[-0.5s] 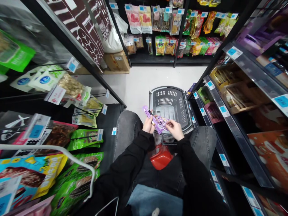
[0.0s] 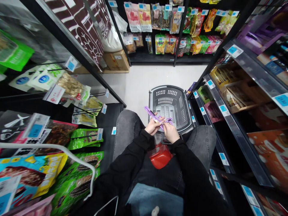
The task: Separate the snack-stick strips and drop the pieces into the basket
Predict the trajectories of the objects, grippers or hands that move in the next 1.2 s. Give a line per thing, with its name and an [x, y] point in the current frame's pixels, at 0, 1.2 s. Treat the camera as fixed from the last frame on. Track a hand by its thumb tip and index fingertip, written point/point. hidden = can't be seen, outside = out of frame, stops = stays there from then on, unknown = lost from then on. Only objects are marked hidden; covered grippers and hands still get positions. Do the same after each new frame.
purple snack-stick strip: [156, 118] [166, 121]
left hand: [162, 123]/[158, 113] [167, 129]/[168, 125]
right hand: [164, 126]/[161, 124] [168, 122]/[168, 121]

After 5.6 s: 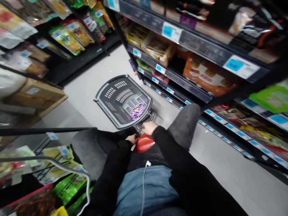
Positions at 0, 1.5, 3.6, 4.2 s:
left hand: [139, 138]/[138, 136] [145, 128]/[141, 122] [137, 130]/[131, 122] [134, 132]/[133, 124]
right hand: [143, 130]/[145, 129] [166, 103]/[167, 102] [163, 99]/[162, 100] [145, 54]/[145, 52]

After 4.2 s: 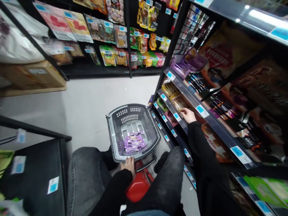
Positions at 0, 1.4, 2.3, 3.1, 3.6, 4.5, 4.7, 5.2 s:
bunch of purple snack-stick strips: hidden hidden hidden [140, 157] [132, 164] [119, 159] [122, 159] [126, 159]
left hand: [133, 169]/[135, 158] [130, 172]/[129, 161] [135, 169]/[134, 159] [123, 162]/[131, 157] [134, 159]/[139, 156] [124, 153]/[124, 150] [128, 152]/[129, 150] unknown

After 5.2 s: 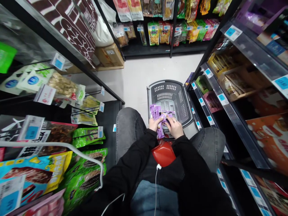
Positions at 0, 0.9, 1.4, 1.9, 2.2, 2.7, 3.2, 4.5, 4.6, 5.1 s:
bunch of purple snack-stick strips: [158, 121] [161, 123] [155, 120] [150, 118] [149, 118] [149, 118] [151, 118] [149, 117] [153, 119] [162, 119]
right hand: [167, 123]/[166, 117] [166, 123]/[165, 123] [166, 128]/[163, 121] [167, 128]/[165, 125] [170, 123]/[167, 121] [172, 127]/[166, 120] [173, 127]/[169, 124] [174, 124]/[171, 122] [175, 122]/[172, 119] [168, 125]/[167, 121]

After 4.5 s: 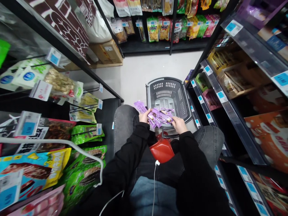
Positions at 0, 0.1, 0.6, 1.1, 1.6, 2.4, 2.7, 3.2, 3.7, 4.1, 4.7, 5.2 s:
bunch of purple snack-stick strips: [148, 115] [152, 116] [161, 117] [161, 116] [159, 115] [161, 116] [162, 116] [164, 118] [169, 123] [171, 124] [168, 127] [163, 121]
left hand: [151, 109]/[151, 109] [158, 111]/[157, 112] [166, 119]/[163, 118] [166, 117]/[163, 116] [164, 114]/[162, 113] [165, 116]/[163, 113] [166, 117]/[165, 115] [168, 119]/[166, 117] [174, 127]/[170, 124] [176, 130]/[174, 127] [175, 131]/[174, 129] [170, 121]/[166, 122]
right hand: [174, 121]/[171, 119] [174, 119]/[171, 117] [167, 123]/[166, 119] [168, 124]/[166, 119] [168, 120]/[165, 117] [165, 121]/[166, 121] [166, 121]/[166, 121] [171, 118]/[170, 120] [176, 115]/[175, 116] [183, 112]/[182, 114] [190, 111]/[189, 115] [183, 113]/[185, 116]

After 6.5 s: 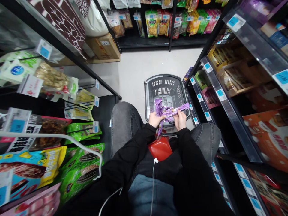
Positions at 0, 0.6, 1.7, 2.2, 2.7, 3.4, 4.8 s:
bunch of purple snack-stick strips: [159, 115] [153, 116] [154, 113] [157, 115] [158, 115] [159, 114] [165, 118]
left hand: [166, 116]/[163, 114] [156, 109]/[156, 110] [159, 108]/[158, 108] [163, 114]/[161, 111] [163, 113]/[161, 112] [164, 114]/[162, 113] [170, 120]/[169, 116]
right hand: [177, 109]/[178, 112] [194, 107]/[194, 109] [164, 120]/[164, 117] [166, 118]/[166, 120] [168, 117]/[165, 118] [167, 116]/[166, 115] [171, 114]/[169, 116]

